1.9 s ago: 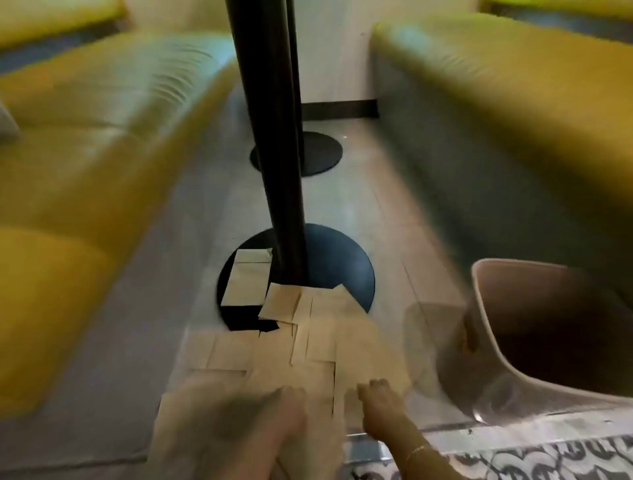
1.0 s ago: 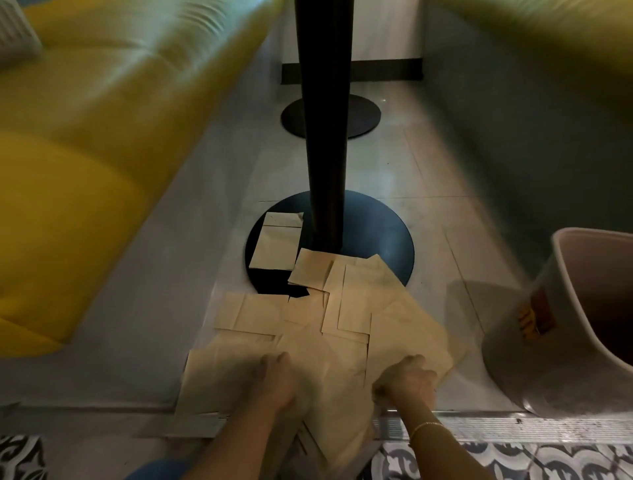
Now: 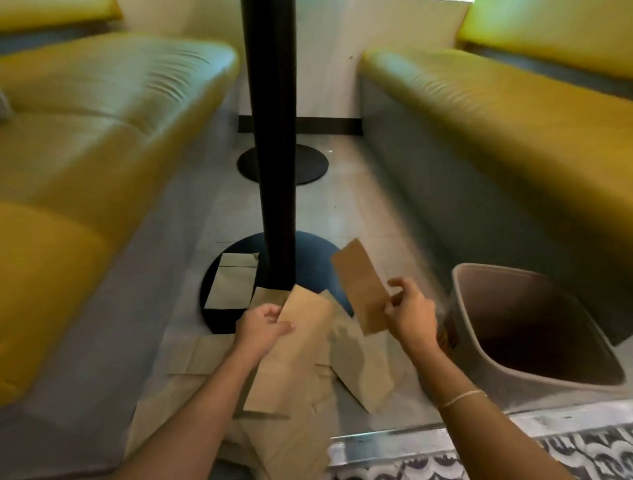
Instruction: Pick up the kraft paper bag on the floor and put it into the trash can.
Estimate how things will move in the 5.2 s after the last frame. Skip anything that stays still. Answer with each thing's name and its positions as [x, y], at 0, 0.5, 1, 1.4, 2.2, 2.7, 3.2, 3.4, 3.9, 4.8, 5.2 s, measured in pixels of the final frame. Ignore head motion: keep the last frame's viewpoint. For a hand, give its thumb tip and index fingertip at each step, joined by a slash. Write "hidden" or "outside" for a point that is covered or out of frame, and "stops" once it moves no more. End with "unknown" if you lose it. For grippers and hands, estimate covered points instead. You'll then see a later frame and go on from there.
kraft paper bag: [362, 286] [529, 357] [529, 357] hidden hidden hidden hidden hidden hidden hidden hidden
kraft paper bag: [291, 350] [404, 273] [518, 259] [492, 342] [492, 342] [492, 342] [492, 342] hidden hidden hidden hidden
kraft paper bag: hidden hidden hidden [319, 332] [319, 332] [331, 343] [382, 301] [416, 263] [519, 322] [509, 354] hidden
kraft paper bag: [361, 368] [361, 368] [361, 368] [361, 368] [361, 368] [361, 368] [361, 368] [376, 367] [374, 364] [552, 266] [497, 354]
left hand: [295, 326]/[288, 316] [403, 254]/[397, 248] [429, 269]/[418, 252] [338, 358]/[336, 343] [309, 361]/[311, 359] [304, 369]/[304, 365] [354, 355]/[341, 334] [383, 395]/[349, 379] [361, 393]/[350, 381] [502, 276]/[488, 257] [379, 384]/[375, 354]
right hand: [388, 299]/[385, 284] [533, 298]/[601, 275] [596, 227]/[576, 211] [485, 270]/[486, 252] [367, 332]/[358, 320] [368, 345]/[360, 329] [404, 304]/[393, 291] [437, 267]/[429, 252] [543, 292]/[551, 274] [584, 260]/[570, 248] [484, 269]/[477, 260]

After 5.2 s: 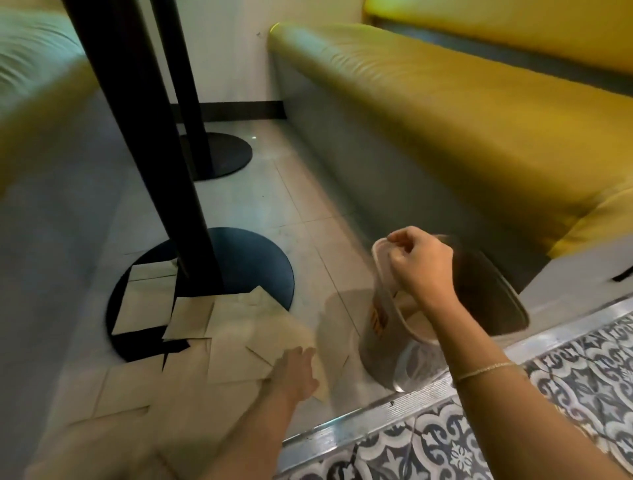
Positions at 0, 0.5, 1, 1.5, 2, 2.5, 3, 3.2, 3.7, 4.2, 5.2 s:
kraft paper bag: [292, 351] [292, 351] [292, 351] [286, 376] [287, 358] [284, 318] [455, 181] [470, 252] hidden hidden hidden
kraft paper bag: hidden [214, 348] [214, 348] [214, 348] [214, 348] [242, 346] [329, 165] [408, 175] [424, 274] [431, 323] [431, 323]
kraft paper bag: hidden hidden hidden hidden hidden hidden hidden hidden hidden [240, 464] [231, 479]
left hand: [317, 377]/[311, 346] [309, 416]/[305, 407] [302, 408]/[310, 387] [252, 373]/[243, 362] [272, 337]/[259, 324] [228, 357]/[222, 356] [290, 170]/[286, 171] [367, 173]/[364, 171] [314, 272]/[313, 272] [234, 381]/[205, 374] [226, 423]/[221, 382]
right hand: [393, 242]/[386, 234] [299, 297]/[290, 290] [316, 347]/[310, 334] [315, 353]/[310, 342] [306, 322]/[301, 320] [313, 287]/[304, 283] [514, 158]/[495, 139] [488, 219]/[482, 213] [361, 251]/[356, 240] [298, 344]/[291, 333] [287, 355]/[282, 345]

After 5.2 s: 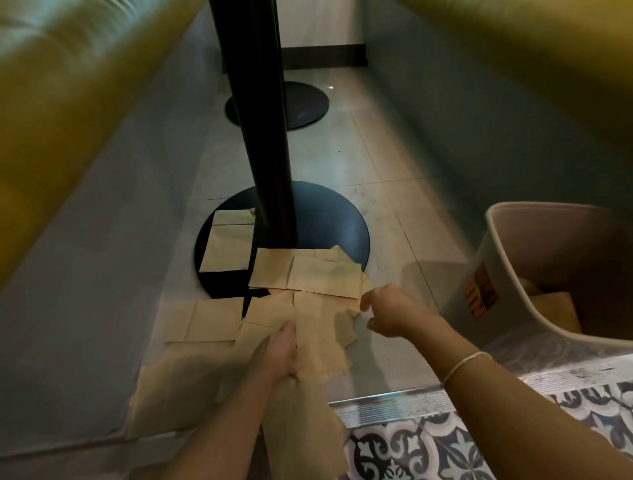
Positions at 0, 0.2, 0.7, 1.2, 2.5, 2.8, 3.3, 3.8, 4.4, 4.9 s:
kraft paper bag: [302, 421] [325, 396] [381, 307] [391, 309] outside outside hidden hidden hidden hidden
kraft paper bag: hidden hidden [308, 445] [317, 449] outside [621, 243] [563, 291] stops
kraft paper bag: [321, 335] [321, 335] [321, 335] [321, 335] [321, 335] [321, 335] [321, 335] [337, 338] [393, 304] [389, 303]
left hand: [300, 370]/[295, 331] [311, 348]/[307, 339] [343, 332]/[332, 306] [335, 412]/[337, 408] outside [517, 175]/[500, 164] [318, 318]/[297, 305] [339, 349]/[308, 328] [333, 289]/[321, 279] [317, 289]/[305, 287]
right hand: [369, 317]/[362, 306] [365, 321]/[359, 305] [392, 287]/[381, 281] [402, 289]/[391, 284] outside outside [397, 258]/[385, 247] [383, 295]/[373, 278] [408, 288]/[396, 280] [401, 289]/[390, 277]

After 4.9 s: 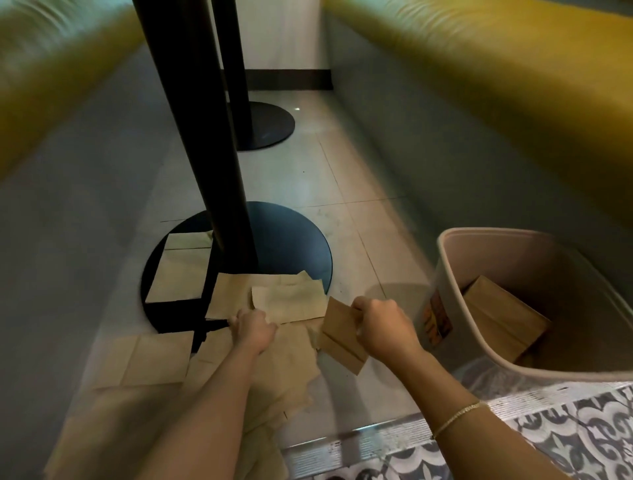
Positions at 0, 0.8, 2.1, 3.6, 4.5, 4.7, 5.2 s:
kraft paper bag: [344, 335] [569, 284] hidden hidden hidden hidden hidden
kraft paper bag: [289, 301] [556, 148] [507, 320] [507, 320] hidden hidden hidden
kraft paper bag: [277, 371] hidden [237, 389] [516, 187] [497, 314] stops
kraft paper bag: [235, 295] [235, 295] [235, 295] [235, 295] [235, 295] [235, 295] [258, 303]
left hand: [275, 318]/[263, 316] [488, 122]/[502, 112] [222, 369]/[216, 367] [514, 168]/[508, 159] [279, 335]/[274, 321] [265, 326]/[262, 303] [269, 327]/[268, 322]
right hand: [357, 319]/[346, 306] [615, 234]/[626, 208] [325, 325]/[315, 305] [569, 176]/outside [355, 284]/[350, 269] [339, 321]/[332, 305] [342, 327]/[334, 311]

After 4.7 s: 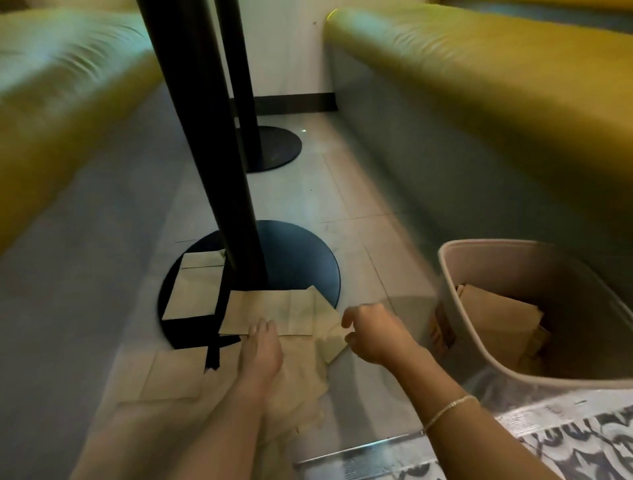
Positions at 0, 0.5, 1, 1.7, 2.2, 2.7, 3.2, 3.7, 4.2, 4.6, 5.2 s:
kraft paper bag: [267, 312] [268, 319] [298, 280] [355, 318] [385, 288] [621, 281] [542, 344] hidden hidden hidden hidden
kraft paper bag: hidden hidden [285, 379] [285, 379] [299, 365] [410, 182] [542, 235] [522, 280] [506, 317] stops
kraft paper bag: hidden hidden hidden hidden hidden hidden hidden hidden [259, 398] [250, 426] [316, 347]
kraft paper bag: hidden hidden hidden hidden hidden hidden hidden hidden [126, 460] [126, 460] [149, 462]
left hand: [276, 340]/[273, 318] [280, 342]/[279, 336] [290, 278]/[294, 276] [276, 404]/[257, 360] [288, 325]/[285, 323] [375, 168]/[362, 173] [488, 186]/[469, 159] [317, 331]/[314, 314] [229, 444]/[230, 382] [258, 394]/[257, 379] [186, 463]/[198, 421]
right hand: [346, 333]/[339, 318] [349, 339]/[341, 324] [336, 310]/[363, 279] [378, 303]/[373, 294] [414, 257]/[401, 236] outside/[616, 200] [614, 182]/[569, 167] [426, 260]/[419, 240] [335, 351]/[326, 330] [318, 358]/[316, 332] [329, 321]/[313, 320]

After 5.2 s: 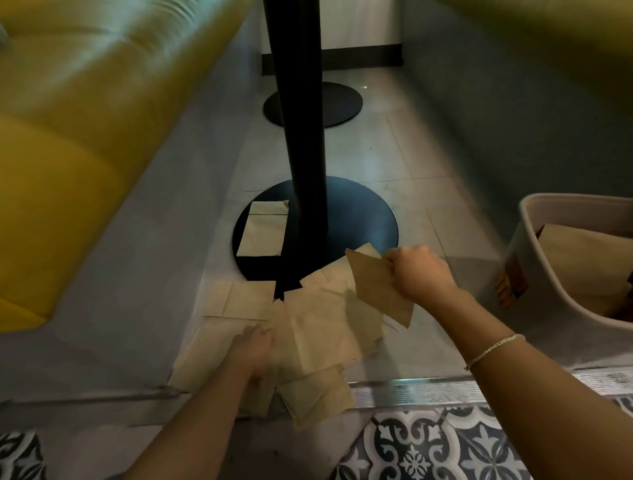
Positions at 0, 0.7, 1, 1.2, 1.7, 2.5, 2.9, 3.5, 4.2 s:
kraft paper bag: [381, 286] [587, 146] outside [599, 247] stops
kraft paper bag: [232, 361] [360, 237] [481, 143] [577, 101] [597, 286] stops
kraft paper bag: [321, 327] [321, 327] [321, 327] [321, 327] [321, 327] [321, 327] [329, 324] [330, 323] [373, 272]
left hand: [261, 367]/[269, 338] [376, 216]/[365, 201] [495, 108]/[477, 98] [605, 45]/[587, 24] [579, 193]/[539, 165] [320, 353]/[284, 340] [318, 354]/[281, 339] [314, 337]/[298, 326] [338, 299]/[353, 282]
right hand: [399, 260]/[382, 260] outside outside outside outside [391, 297]/[384, 280] [396, 302]/[388, 285] [399, 311]/[396, 284] [392, 268]/[405, 251]

